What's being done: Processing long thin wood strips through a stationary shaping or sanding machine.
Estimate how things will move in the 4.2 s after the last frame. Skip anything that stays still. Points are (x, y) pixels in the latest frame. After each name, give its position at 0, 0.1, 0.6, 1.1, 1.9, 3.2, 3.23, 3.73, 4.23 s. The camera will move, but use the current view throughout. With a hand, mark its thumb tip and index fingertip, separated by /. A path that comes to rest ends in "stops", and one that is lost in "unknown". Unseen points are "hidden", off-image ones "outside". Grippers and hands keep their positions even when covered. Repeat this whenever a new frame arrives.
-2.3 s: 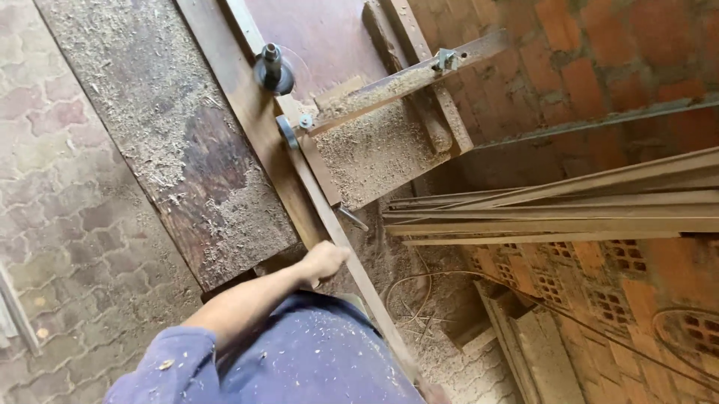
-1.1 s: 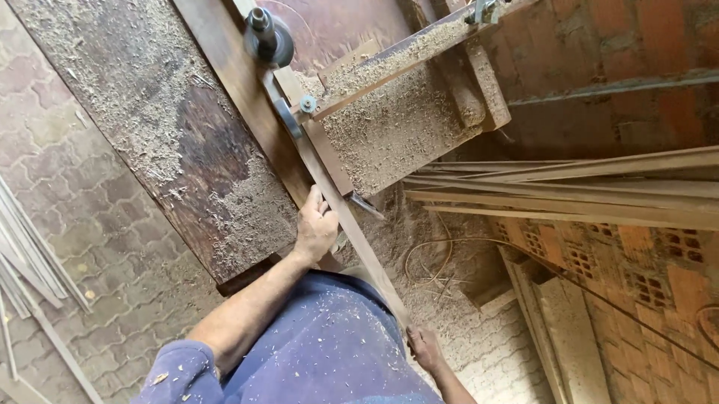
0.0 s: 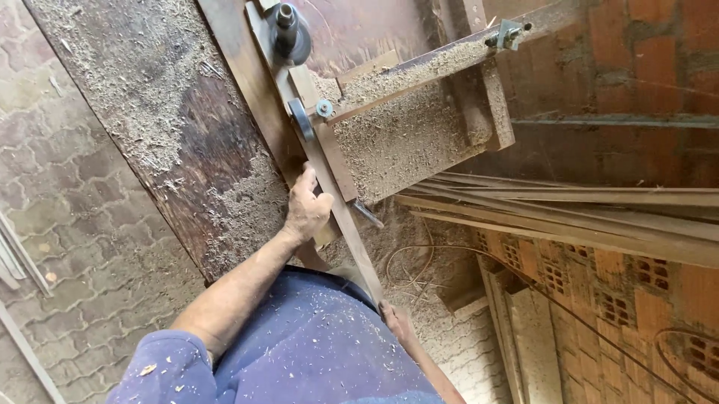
long thin wood strip: (339, 211) (338, 209) (332, 194) (323, 175) (319, 169) (318, 158) (316, 154) (315, 156) (314, 150)
left hand: (322, 194)/(316, 186) (322, 192)/(315, 183) (338, 227)/(324, 192) (327, 199)/(309, 168) (330, 211)/(321, 203) (324, 188)/(317, 182) (327, 195)/(320, 189) (325, 194)/(319, 184) (316, 176)/(305, 173)
right hand: (383, 302)/(387, 319) (382, 300)/(387, 320) (379, 294)/(381, 312) (370, 275)/(371, 296) (364, 251)/(361, 273) (375, 288)/(382, 306) (375, 287)/(381, 306) (368, 275)/(376, 295) (363, 262)/(366, 284)

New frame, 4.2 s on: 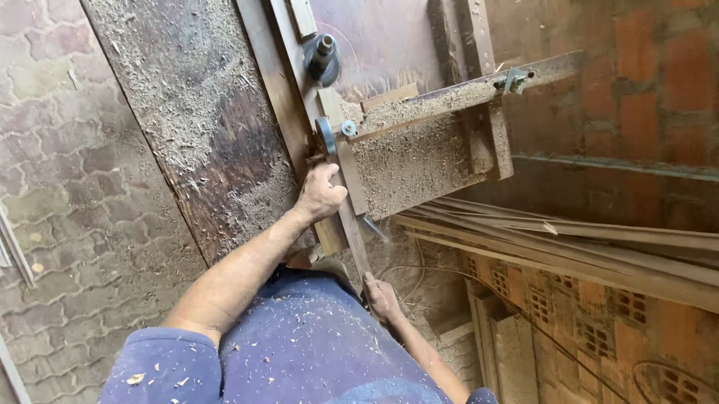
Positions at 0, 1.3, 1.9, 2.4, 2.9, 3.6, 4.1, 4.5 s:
long thin wood strip: (333, 164) (341, 176) (322, 133) (300, 101) (299, 88) (296, 102) (294, 113) (297, 102)
left hand: (335, 188)/(326, 184) outside outside unknown
right hand: (367, 274)/(367, 296) (360, 239)/(336, 233) (350, 216)/(332, 216) (339, 186)/(325, 187) (336, 184)/(321, 178) (346, 230)/(331, 230) (341, 201)/(326, 200) (338, 191)/(325, 187)

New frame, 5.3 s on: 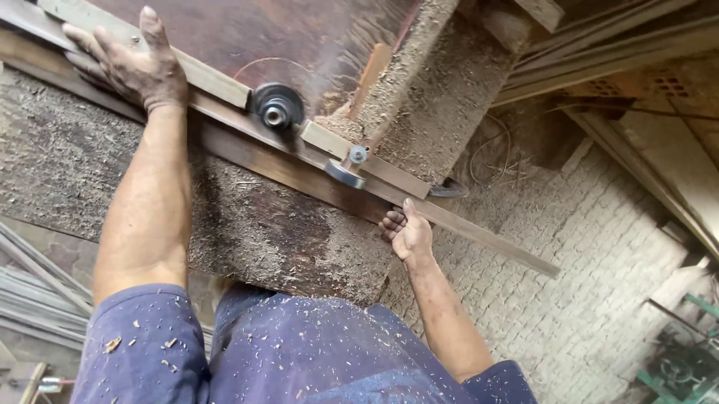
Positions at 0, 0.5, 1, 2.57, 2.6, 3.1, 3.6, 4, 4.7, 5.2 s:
long thin wood strip: (275, 140) (251, 123) (265, 129) (242, 121) (238, 115) (231, 112) (228, 110) (219, 103) (198, 99) (197, 97)
left hand: (151, 12)/(90, 17) outside/(48, 4) unknown
right hand: (410, 202)/(399, 210) (384, 184)/(372, 192) (374, 188)/(361, 185) (386, 184)/(368, 188) (384, 183)/(367, 186) (412, 197)/(404, 204) (382, 185)/(375, 185) (377, 178)/(364, 183) (415, 212)/(438, 214) (394, 199)/(414, 201)

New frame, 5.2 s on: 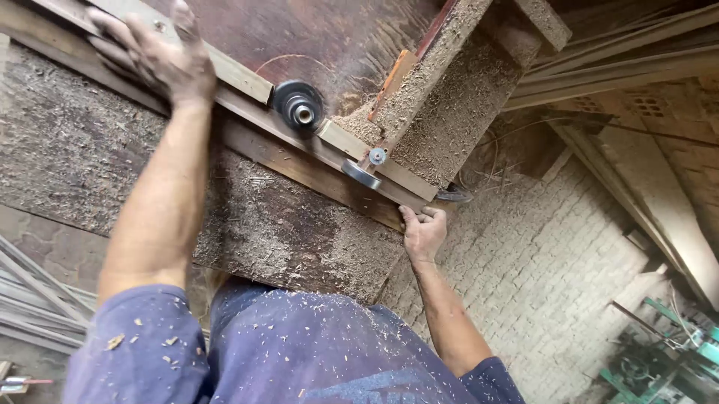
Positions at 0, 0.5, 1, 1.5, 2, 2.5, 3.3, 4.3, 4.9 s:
long thin wood strip: (219, 98) (196, 82) (202, 88) (176, 70) (70, 2) outside outside outside outside
left hand: (173, 15)/outside outside outside outside outside outside outside outside outside
right hand: (406, 207)/(423, 209) (389, 198)/(401, 197) (383, 193)/(392, 190) (367, 183)/(374, 179) (359, 182)/(362, 172) (173, 118)/(170, 117) (172, 62)/(172, 75) (189, 73)/(187, 87) (166, 62)/(162, 75)

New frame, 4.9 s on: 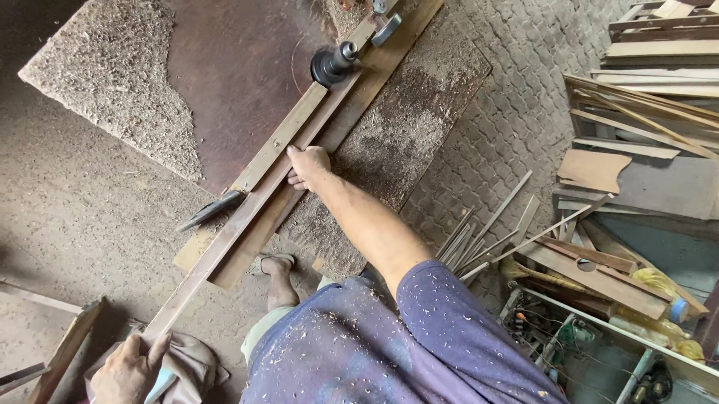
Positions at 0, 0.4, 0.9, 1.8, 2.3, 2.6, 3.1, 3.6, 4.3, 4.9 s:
long thin wood strip: (216, 252) (208, 258) (207, 282) (437, 259) (497, 286) hidden hidden hidden hidden hidden
left hand: (167, 338)/(141, 348) (157, 350)/(132, 366) (143, 390)/(120, 398) (419, 267)/(428, 267) (472, 270)/(468, 262) (470, 230)/(463, 224) (526, 133)/(516, 130) (505, 46)/(488, 47) outside outside
right hand: (291, 149)/(296, 158) (281, 158)/(285, 172) (268, 199)/(271, 211) (439, 284)/(444, 271) (475, 345)/(477, 344) unknown

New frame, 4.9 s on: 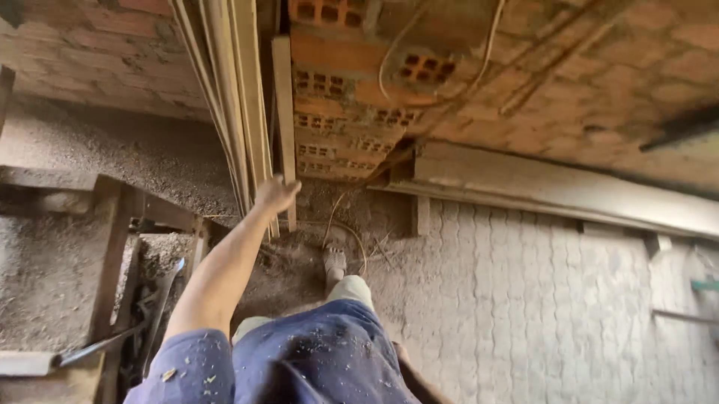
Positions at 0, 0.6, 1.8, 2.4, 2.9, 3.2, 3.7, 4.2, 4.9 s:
long thin wood strip: (285, 123) (318, 161) (201, 273) (275, 308) (224, 332) (206, 337) (199, 345) (200, 350) (189, 353)
left hand: (302, 185)/(284, 180) (311, 162)/(306, 163) outside (114, 396)/outside (33, 398)/outside outside outside outside outside
right hand: (388, 337)/(384, 335) (413, 242)/(417, 244) (267, 374)/(273, 371) (311, 343)/(329, 347) (237, 366)/(261, 373) (223, 369)/(250, 375) (231, 370)/(258, 377) (263, 368)/(287, 368) (237, 375)/(264, 378)

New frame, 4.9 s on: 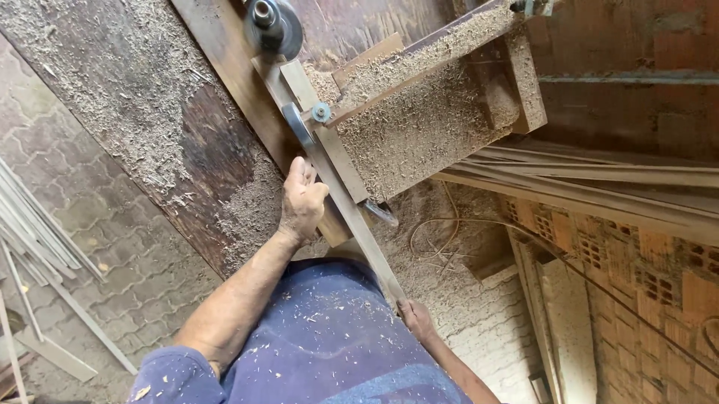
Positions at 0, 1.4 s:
long thin wood strip: (354, 219) (343, 200)
right hand: (400, 300)/(405, 316) (387, 273)/(392, 294)

